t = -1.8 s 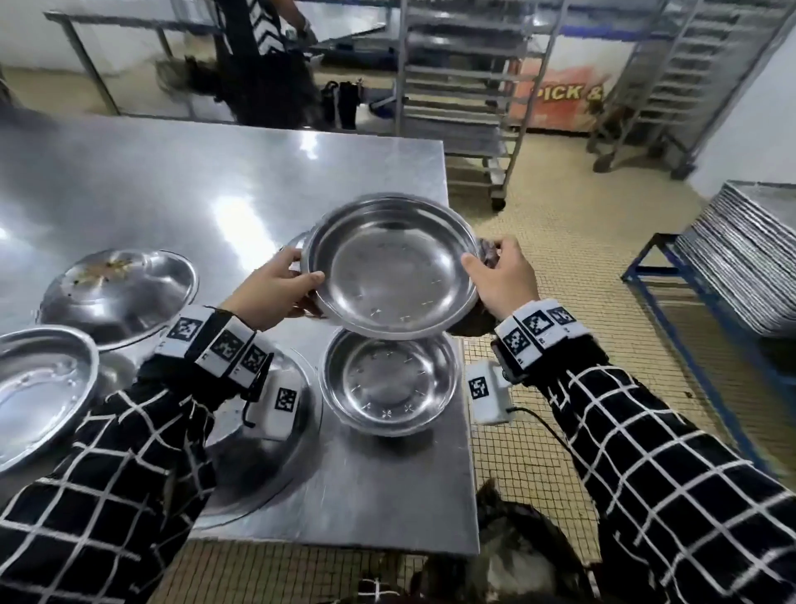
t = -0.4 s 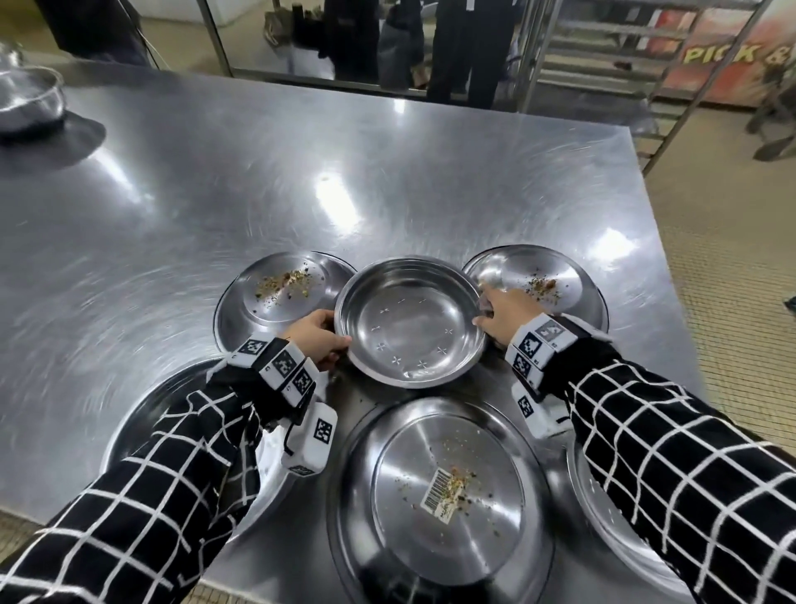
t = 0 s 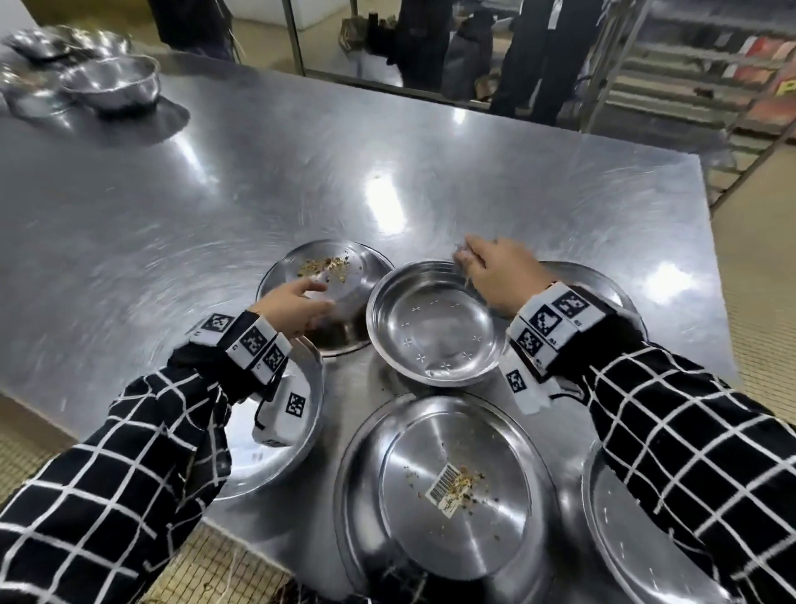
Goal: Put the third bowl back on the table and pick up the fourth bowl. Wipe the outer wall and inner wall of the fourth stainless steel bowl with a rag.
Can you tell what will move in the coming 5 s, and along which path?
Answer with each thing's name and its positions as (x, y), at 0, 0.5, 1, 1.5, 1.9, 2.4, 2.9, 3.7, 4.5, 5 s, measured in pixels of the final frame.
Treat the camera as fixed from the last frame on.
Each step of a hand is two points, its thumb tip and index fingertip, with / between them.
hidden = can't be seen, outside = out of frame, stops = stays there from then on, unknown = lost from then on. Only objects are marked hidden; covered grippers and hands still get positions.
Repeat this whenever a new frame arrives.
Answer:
steel bowl with round gold sticker: (327, 291) (327, 291) (308, 273) (306, 263) (287, 243) (353, 228) (636, 418) outside outside outside
purple-gray rag: hidden hidden hidden hidden hidden (419, 171) outside hidden outside outside
left hand: (333, 304)/(326, 287) (283, 304)/(248, 298) (255, 265)/(235, 274) (260, 234)/(251, 253) (226, 211)/(231, 232) (277, 182)/(292, 203) (554, 342)/(527, 370) outside outside outside
right hand: (460, 251)/(462, 259) (366, 274)/(378, 270) (323, 245)/(350, 236) (313, 221)/(347, 227) (320, 186)/(328, 189) (420, 177)/(429, 161) outside unknown

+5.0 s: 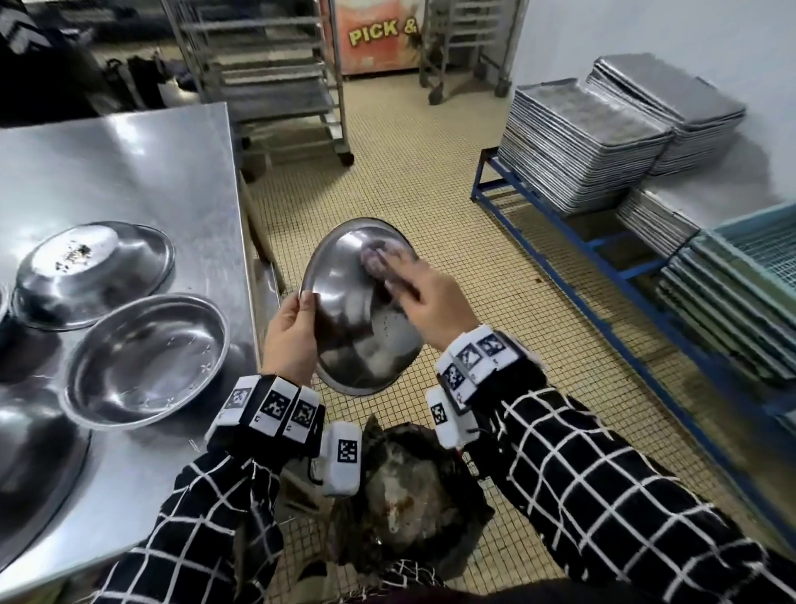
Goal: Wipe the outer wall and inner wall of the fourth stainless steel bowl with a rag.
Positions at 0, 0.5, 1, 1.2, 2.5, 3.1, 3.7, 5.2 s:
steel bowl with round gold sticker: (363, 306) (375, 301) (367, 278) (382, 281) (368, 359) (359, 352) (377, 381) (371, 345)
purple-gray rag: (378, 262) (388, 292) (396, 308) (416, 244) (439, 325) (445, 306) (421, 311) (463, 320)
left hand: (312, 292)/(328, 295) (319, 279)/(336, 284) (302, 259)/(326, 262) (321, 260)/(338, 264) (313, 317)/(324, 322) (284, 307)/(304, 326) (346, 333)/(352, 330) (300, 302)/(310, 327)
right hand: (392, 286)/(386, 251) (396, 311)/(395, 278) (389, 339)/(401, 288) (406, 266)/(418, 229) (444, 335)/(437, 344) (451, 314)/(445, 310) (420, 312)/(421, 314) (458, 307)/(450, 313)

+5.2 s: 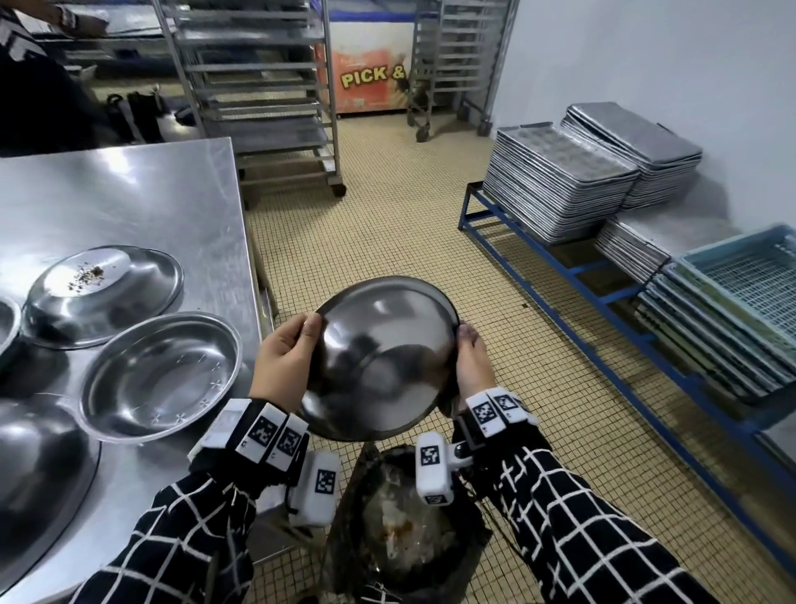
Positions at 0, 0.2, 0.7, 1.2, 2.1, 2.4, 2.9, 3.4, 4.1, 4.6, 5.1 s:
steel bowl with round gold sticker: (379, 359) (386, 360) (382, 364) (385, 350) (392, 348) (397, 385) (393, 382) (390, 360) (390, 368) (390, 356) (408, 358)
purple-gray rag: (463, 336) (475, 325) (420, 284) (456, 316) (487, 336) (453, 316) (433, 345) (404, 329) (464, 326) (475, 327) (495, 316)
left hand: (316, 318)/(324, 341) (317, 334)/(326, 325) (348, 314)/(349, 335) (325, 305)/(337, 322) (310, 329)/(320, 323) (353, 346)/(358, 342) (354, 327)/(364, 342) (346, 314)/(358, 334) (333, 317)/(345, 343) (320, 313)/(331, 341) (334, 338)/(333, 319)
right hand: (459, 324)/(450, 330) (465, 312)/(458, 323) (416, 295)/(416, 285) (459, 321)/(455, 320) (480, 323)/(470, 325) (442, 318)/(441, 318) (394, 341)/(401, 321) (382, 347)/(380, 322) (466, 328)/(460, 317) (476, 339)/(471, 324) (483, 310)/(473, 319)

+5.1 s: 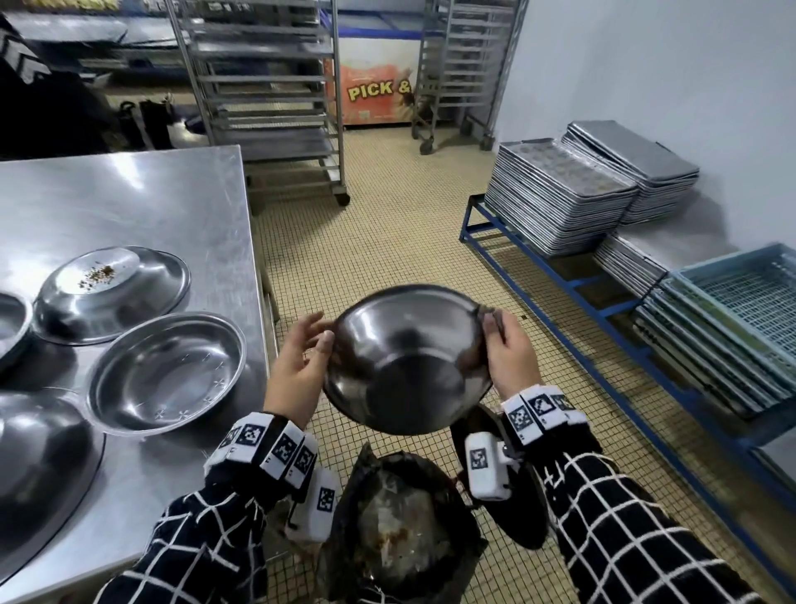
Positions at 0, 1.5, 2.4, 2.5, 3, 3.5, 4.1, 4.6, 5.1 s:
steel bowl with round gold sticker: (408, 359) (404, 356) (427, 355) (426, 332) (419, 288) (376, 335) (399, 326) (411, 300) (399, 279)
purple-gray rag: (493, 320) (440, 319) (477, 393) (481, 402) (452, 388) (455, 363) (377, 391) (429, 295) (402, 384)
left hand: (337, 337)/(336, 319) (349, 302)/(353, 342) (353, 301)/(363, 313) (352, 297)/(351, 281) (396, 339)/(398, 329) (325, 337)/(333, 327) (337, 309)/(335, 318) (347, 302)/(351, 303) (345, 301)/(344, 300)
right hand: (481, 315)/(472, 323) (394, 318)/(395, 287) (487, 351)/(483, 358) (487, 354)/(486, 353) (464, 345)/(468, 346) (462, 351)/(455, 338) (387, 404)/(369, 390) (442, 322)/(435, 310) (422, 389)/(404, 371)

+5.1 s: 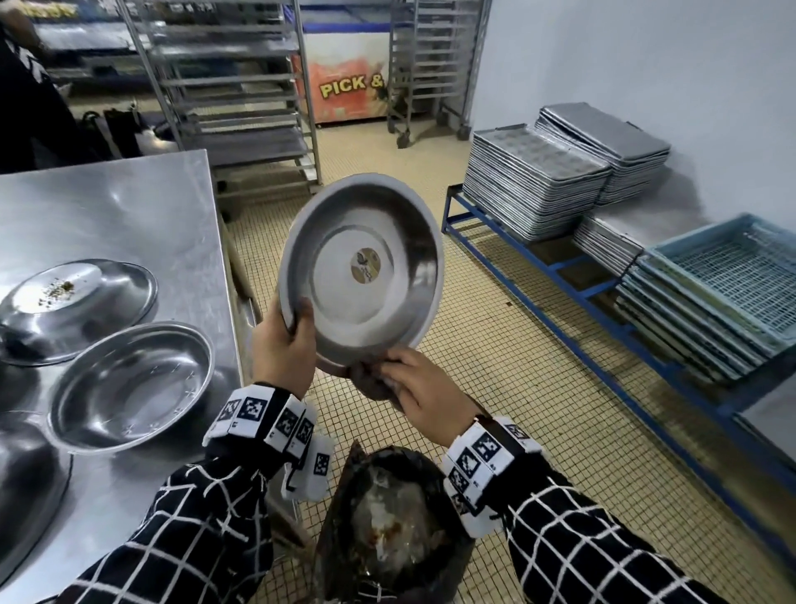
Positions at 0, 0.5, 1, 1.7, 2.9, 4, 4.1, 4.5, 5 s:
steel bowl with round gold sticker: (361, 274) (388, 254) (355, 230) (368, 280) (360, 267) (370, 264) (372, 273) (381, 277) (327, 246)
purple-gray rag: (372, 380) (378, 315) (374, 305) (476, 290) (384, 321) (461, 248) (467, 238) (486, 269) (427, 333)
left hand: (305, 300)/(306, 299) (322, 264)/(329, 277) (306, 261)/(302, 243) (297, 283)/(296, 272) (309, 284)/(311, 273) (317, 292)/(320, 289) (317, 298)/(317, 294) (314, 290)/(291, 269) (306, 311)/(303, 302)
right hand: (392, 383)/(373, 367) (393, 339)/(391, 303) (374, 340)/(382, 295) (458, 282)/(461, 295) (377, 340)/(375, 302) (447, 271)/(467, 238) (456, 257)/(477, 225) (460, 273)/(467, 273) (453, 287)/(434, 300)

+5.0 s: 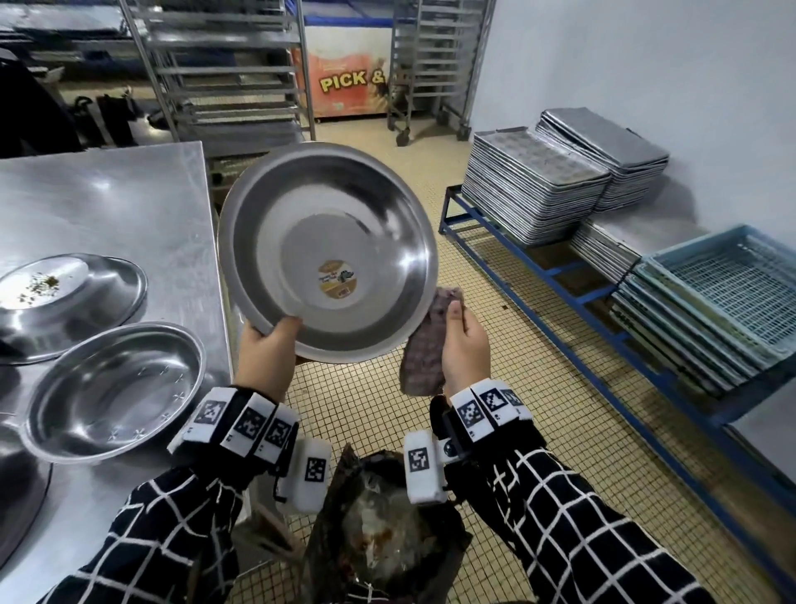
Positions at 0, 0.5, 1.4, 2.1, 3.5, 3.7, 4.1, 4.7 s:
steel bowl with round gold sticker: (327, 252) (345, 286) (333, 238) (358, 282) (332, 307) (321, 300) (335, 283) (356, 296)
purple-gray rag: (428, 344) (330, 362) (383, 322) (438, 366) (389, 309) (354, 356) (414, 308) (462, 297)
left hand: (303, 318)/(301, 309) (300, 327)/(293, 323) (319, 313)/(312, 294) (308, 318)/(294, 294) (267, 323)/(272, 306) (260, 319)/(263, 304) (278, 318)/(281, 301) (304, 319)/(291, 299)
right hand: (456, 297)/(436, 310) (330, 379)/(330, 359) (369, 341)/(392, 299) (443, 285)/(440, 292) (387, 338)/(390, 310) (358, 373)/(355, 358) (402, 329)/(418, 292) (440, 296)/(443, 299)

